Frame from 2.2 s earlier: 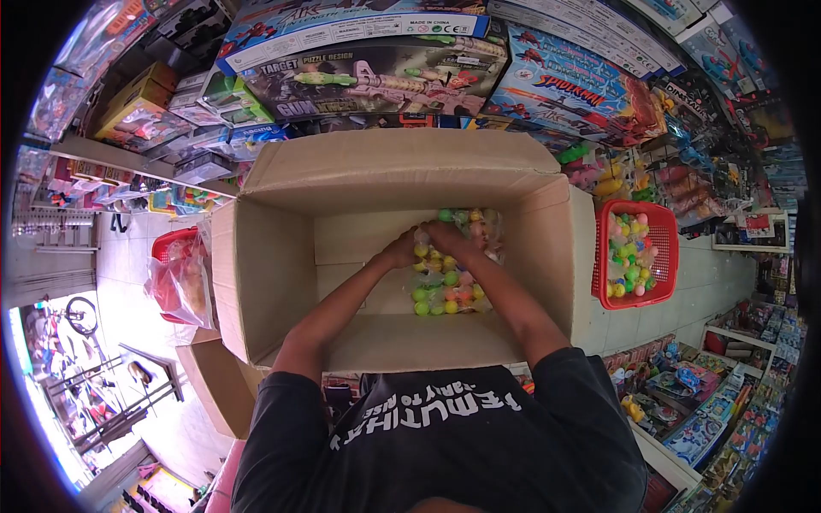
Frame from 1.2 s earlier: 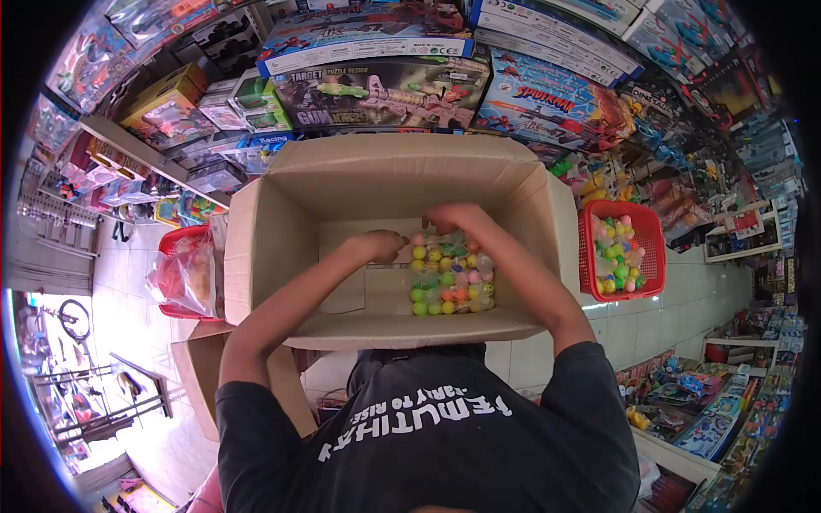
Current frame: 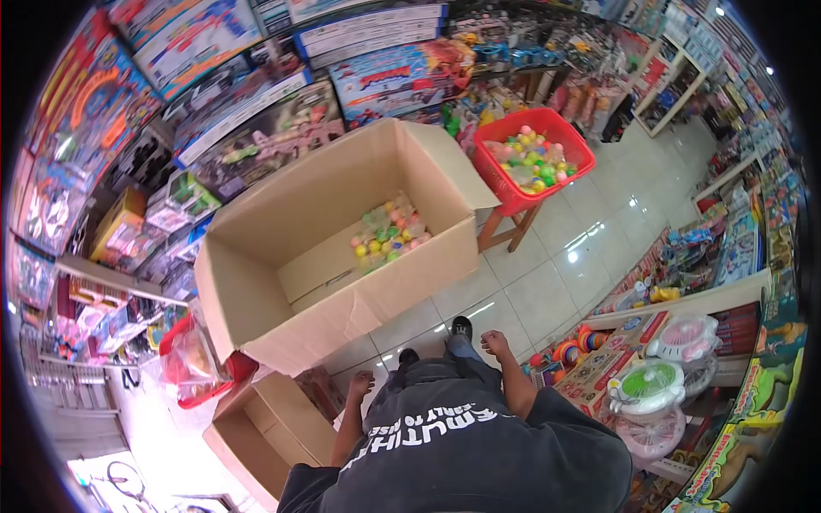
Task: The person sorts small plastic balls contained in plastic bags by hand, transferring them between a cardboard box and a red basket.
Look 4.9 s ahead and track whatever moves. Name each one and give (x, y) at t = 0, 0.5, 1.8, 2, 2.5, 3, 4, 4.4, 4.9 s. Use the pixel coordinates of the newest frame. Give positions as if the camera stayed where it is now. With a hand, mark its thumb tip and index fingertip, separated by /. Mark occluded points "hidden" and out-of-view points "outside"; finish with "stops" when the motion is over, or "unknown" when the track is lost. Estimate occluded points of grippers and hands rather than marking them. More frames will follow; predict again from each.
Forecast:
left hand: (371, 372)/(372, 373) (440, 315)/(439, 318) (561, 155)/(557, 152) (552, 163)/(550, 157) (550, 166)/(547, 161) (554, 156)/(550, 156) (534, 133)/(534, 137) (538, 137)/(537, 140) (540, 139)/(539, 143)
right hand: (481, 335)/(480, 336) (528, 316)/(527, 318) (585, 150)/(581, 153) (565, 151)/(563, 148) (563, 159)/(562, 156) (571, 146)/(571, 144) (570, 170)/(565, 166) (564, 175)/(556, 166) (568, 163)/(563, 154)

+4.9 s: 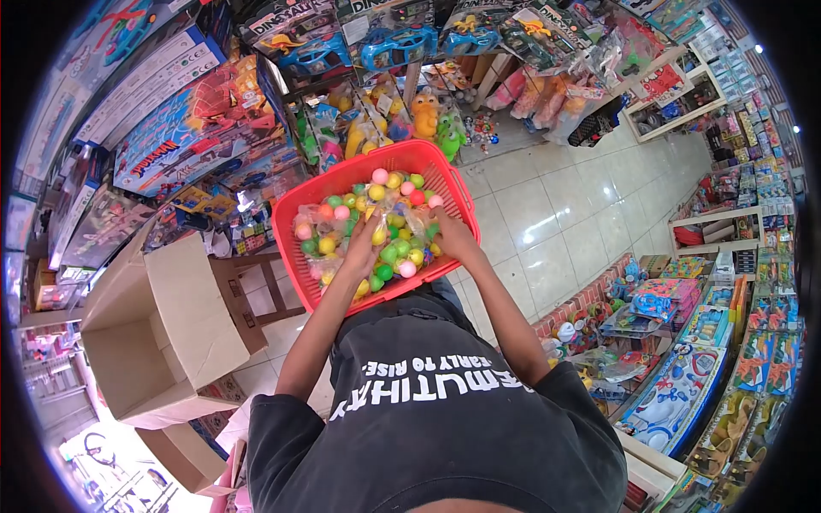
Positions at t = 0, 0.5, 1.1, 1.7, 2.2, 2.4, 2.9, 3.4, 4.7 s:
bag of yellow balls: (377, 233) (377, 243) (382, 277) (339, 376) (255, 444) (232, 464) (198, 472) (116, 431) (123, 336)
bag of dark green balls: hidden (421, 240) (409, 255) (362, 353) (269, 427) (245, 446) (207, 456) (126, 393) (196, 290)
left hand: (375, 213)/(381, 212) (375, 225)/(380, 221) (366, 263)/(374, 245) (321, 379)/(340, 342) (245, 449)/(250, 419) (227, 469)/(227, 442) (193, 477)/(192, 452) (113, 438)/(116, 412) (118, 327)/(129, 328)
right hand: (438, 237)/(436, 218) (433, 227)/(429, 221) (433, 255)/(427, 236) (360, 361)/(349, 351) (259, 441)/(249, 431) (239, 459)/(226, 444) (201, 470)/(196, 458) (120, 404)/(119, 398) (197, 302)/(197, 297)

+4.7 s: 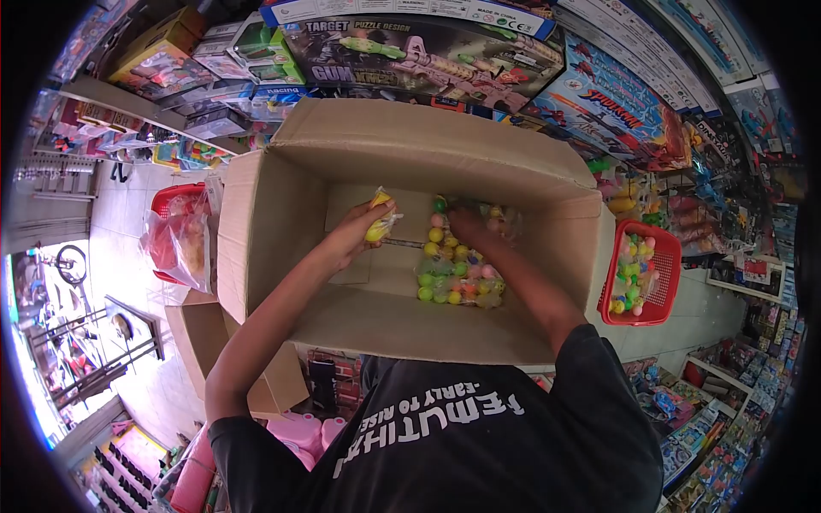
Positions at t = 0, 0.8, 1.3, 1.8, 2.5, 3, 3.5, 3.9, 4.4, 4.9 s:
bag of yellow balls: (380, 218) (384, 220) (390, 216) (397, 221) (408, 275) (402, 291) (402, 289) (403, 296) (403, 296) hidden
left hand: (391, 203)/(395, 212) (394, 205)/(398, 216) (396, 197)/(402, 209) (393, 206)/(394, 208) (394, 284)/(397, 270) (385, 301)/(388, 289) (384, 300)/(396, 286) (376, 297)/(384, 271) (341, 408)/(351, 389) (364, 341)/(369, 337)
right hand: (454, 224)/(448, 216) (443, 234)/(436, 201) (441, 216)/(437, 196) (408, 224)/(405, 214) (403, 278)/(401, 267) (406, 287)/(396, 283) (415, 290)/(404, 280) (424, 268)/(424, 254) (430, 423)/(421, 414) (464, 364)/(464, 363)

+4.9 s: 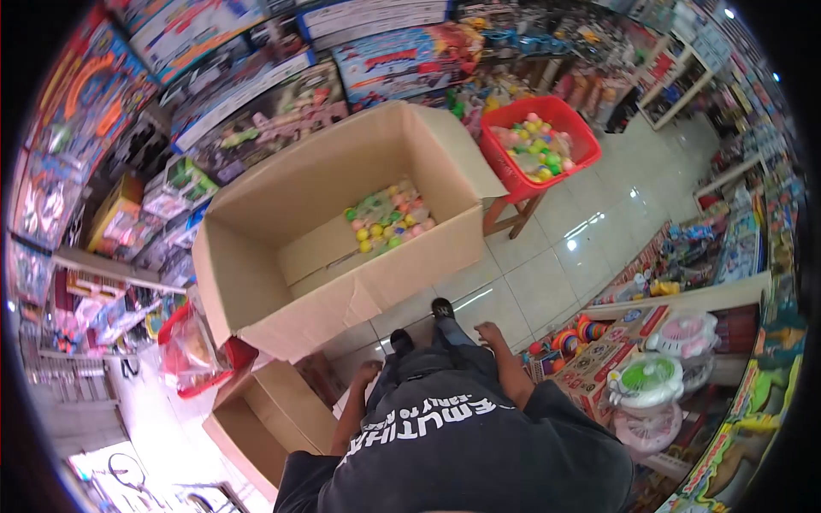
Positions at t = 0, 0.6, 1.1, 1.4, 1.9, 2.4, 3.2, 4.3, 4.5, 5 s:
bag of light green balls: hidden hidden hidden hidden hidden hidden (561, 129) (555, 120) (550, 124) (536, 133)
left hand: (376, 364)/(381, 360) (446, 318)/(442, 320) (523, 263)/(521, 260) (576, 209)/(577, 208) (548, 151)/(548, 146) (538, 163)/(538, 157) (567, 133)/(556, 124) (562, 128)/(551, 112) (562, 128)/(552, 119) (545, 129)/(538, 127)
right hand: (472, 327)/(475, 328) (533, 303)/(532, 305) (555, 287)/(551, 290) (589, 229)/(584, 229) (568, 141)/(563, 142) (552, 162)/(552, 157) (569, 127)/(569, 128) (560, 120)/(555, 119) (558, 121)/(551, 119) (563, 165)/(555, 157)

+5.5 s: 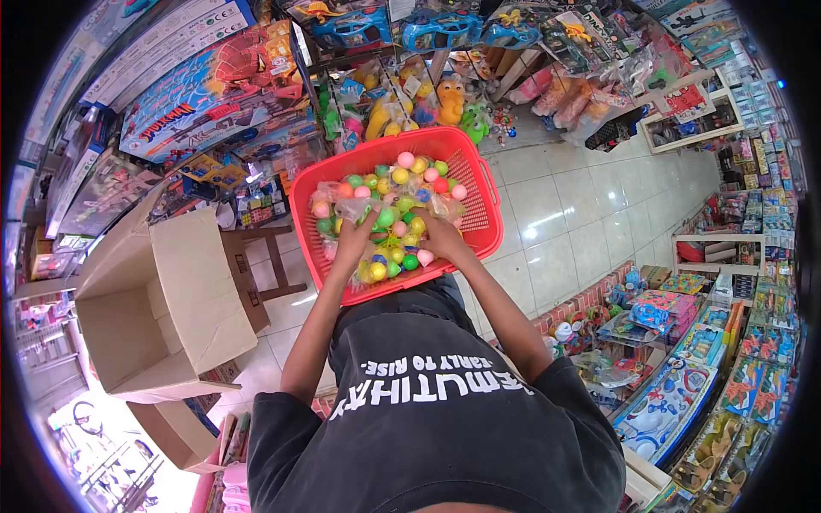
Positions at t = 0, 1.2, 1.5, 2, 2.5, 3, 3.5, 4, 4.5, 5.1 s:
bag of light green balls: (373, 215) (376, 218) (369, 230) (390, 314) (333, 429) (259, 488) (215, 501) (125, 466) (100, 366) (150, 327)
bag of yellow balls with blue marking: hidden (399, 235) (394, 246) (402, 292) (355, 389) (283, 450) (242, 469) (169, 449) (108, 389) (95, 349)
left hand: (378, 210)/(374, 202) (370, 206)/(374, 201) (378, 227)/(377, 217) (412, 298)/(395, 273) (348, 389)/(334, 366) (275, 447)/(260, 428) (233, 468)/(212, 441) (161, 454)/(149, 419) (99, 389)/(97, 359) (89, 345)/(91, 328)
right hand: (419, 241)/(414, 212) (403, 221)/(410, 214) (393, 228)/(400, 220) (405, 292)/(398, 282) (343, 375)/(329, 365) (273, 446)/(254, 437) (229, 462)/(218, 462) (141, 425)/(139, 422) (124, 338)/(127, 331) (176, 319)/(174, 312)

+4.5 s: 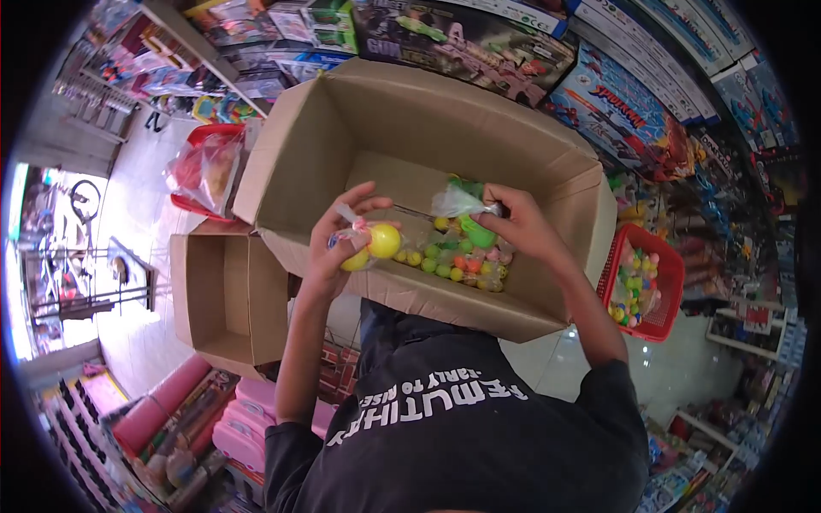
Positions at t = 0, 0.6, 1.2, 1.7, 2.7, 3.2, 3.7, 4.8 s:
bag of light green balls: (471, 221) (405, 213) (402, 243) (404, 243) stops
bag of yellow balls with blue marking: (368, 244) (350, 161) (352, 162) (354, 167) (359, 177) (377, 168) (401, 180) (413, 228)
left hand: (367, 234)/(369, 184) (353, 150)/(364, 135) (355, 152)/(364, 138) (357, 157)/(365, 142) (359, 153)/(366, 152) (377, 141)/(355, 121) (412, 161)/(404, 152) (395, 232)/(411, 226)
right hand: (479, 212)/(495, 212) (417, 220)/(417, 211) (412, 251)/(408, 238) (416, 250)/(408, 239) (416, 235)/(399, 219) (398, 154)/(391, 145) (409, 178)/(408, 173) (426, 238)/(421, 228)

